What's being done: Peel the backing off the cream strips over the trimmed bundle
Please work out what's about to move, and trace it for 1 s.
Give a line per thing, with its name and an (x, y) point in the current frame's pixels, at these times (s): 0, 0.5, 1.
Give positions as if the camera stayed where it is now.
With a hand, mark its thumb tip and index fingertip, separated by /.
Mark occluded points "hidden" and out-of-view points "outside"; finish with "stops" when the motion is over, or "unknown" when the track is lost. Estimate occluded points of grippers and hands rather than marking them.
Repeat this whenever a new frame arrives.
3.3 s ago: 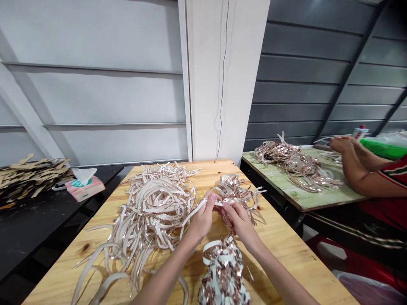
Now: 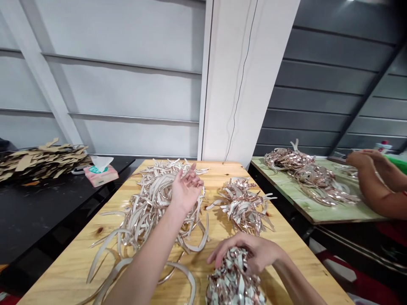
left hand: (185, 169)/(195, 165) (227, 203)/(231, 212) (227, 231)/(227, 242)
right hand: (245, 288)/(216, 265) (232, 266)/(213, 266) (241, 227)/(242, 229)

